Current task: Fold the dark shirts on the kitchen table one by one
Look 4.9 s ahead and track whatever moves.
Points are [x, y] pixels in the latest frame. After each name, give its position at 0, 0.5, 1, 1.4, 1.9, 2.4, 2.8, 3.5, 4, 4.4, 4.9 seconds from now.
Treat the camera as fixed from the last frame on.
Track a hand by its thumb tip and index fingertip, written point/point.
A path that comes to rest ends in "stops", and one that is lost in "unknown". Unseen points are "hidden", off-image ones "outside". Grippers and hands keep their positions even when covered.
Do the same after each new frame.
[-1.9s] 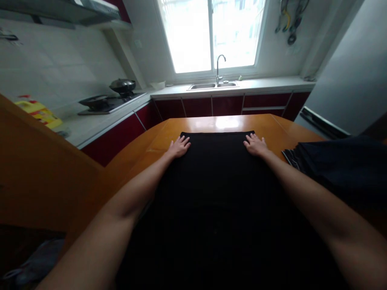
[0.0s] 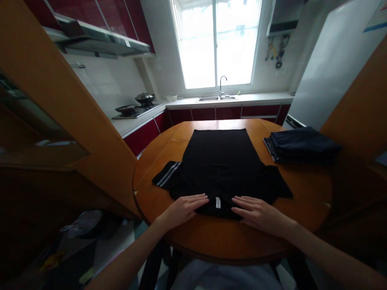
black polo shirt with striped sleeve: [220, 168] [220, 168] [220, 168] [220, 168] [220, 168] [220, 168] [220, 168] [223, 171] stops
left hand: [199, 210]/[210, 199] [199, 222]/[210, 208] [221, 192]/[226, 181] [223, 195]/[224, 179] [217, 186]/[215, 174] [209, 179]/[205, 168] [207, 178]/[203, 169] [165, 171]/[163, 168] [160, 180]/[154, 182] [170, 162]/[167, 162] [183, 155]/[184, 155]
right hand: [242, 218]/[232, 210] [246, 214]/[233, 210] [222, 168]/[215, 161] [220, 170]/[217, 166] [220, 172]/[220, 164] [218, 173]/[214, 165] [215, 173]/[213, 170] [213, 182]/[209, 173] unknown

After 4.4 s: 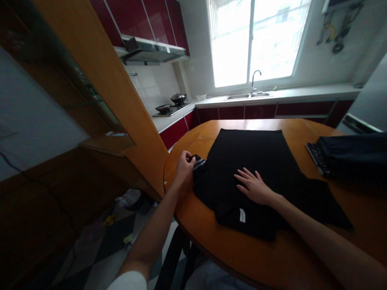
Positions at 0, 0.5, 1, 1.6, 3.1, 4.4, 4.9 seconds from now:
left hand: [196, 158]/[193, 158] [208, 154]/[209, 153] [209, 160]/[208, 160] [207, 159]/[207, 160] [208, 155]/[214, 152] [205, 176]/[212, 167] [211, 157]/[212, 154]
right hand: [237, 186]/[234, 176] [238, 186]/[234, 176] [226, 184]/[222, 182] [207, 189]/[207, 191] [223, 171]/[218, 166] [223, 173]/[220, 165] [223, 175]/[221, 166]

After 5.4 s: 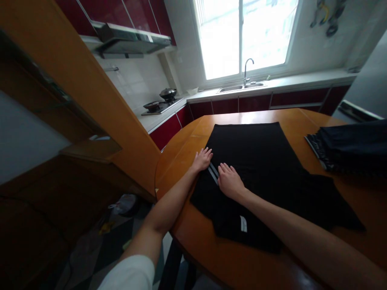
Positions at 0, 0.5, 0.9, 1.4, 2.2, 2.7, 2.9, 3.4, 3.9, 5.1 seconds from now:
black polo shirt with striped sleeve: [249, 177] [248, 179] [249, 177] [252, 176] [250, 176] [250, 176] [250, 176] [250, 176] [250, 176] [241, 173]
left hand: [213, 154]/[213, 150] [212, 154]/[212, 150] [209, 152]/[208, 150] [203, 159]/[202, 161] [217, 161]/[222, 154] stops
right hand: [220, 177]/[218, 166] [197, 233]/[188, 210] [201, 202]/[195, 190] [203, 200]/[197, 191] [203, 199]/[198, 191] [202, 211]/[196, 208] [201, 206]/[192, 205] [198, 215]/[193, 208] [260, 158]/[253, 154] [320, 181]/[314, 173]

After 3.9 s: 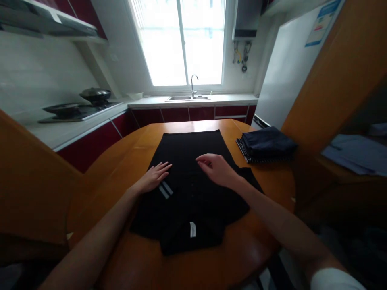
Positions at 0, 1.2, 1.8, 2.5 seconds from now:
left hand: [168, 173]/[171, 165] [167, 172]/[171, 165] [168, 173]/[171, 166] [201, 190]/[207, 183]
right hand: [201, 165]/[196, 162] [246, 174]/[243, 168] [235, 160]/[233, 152] [234, 163]/[234, 163]

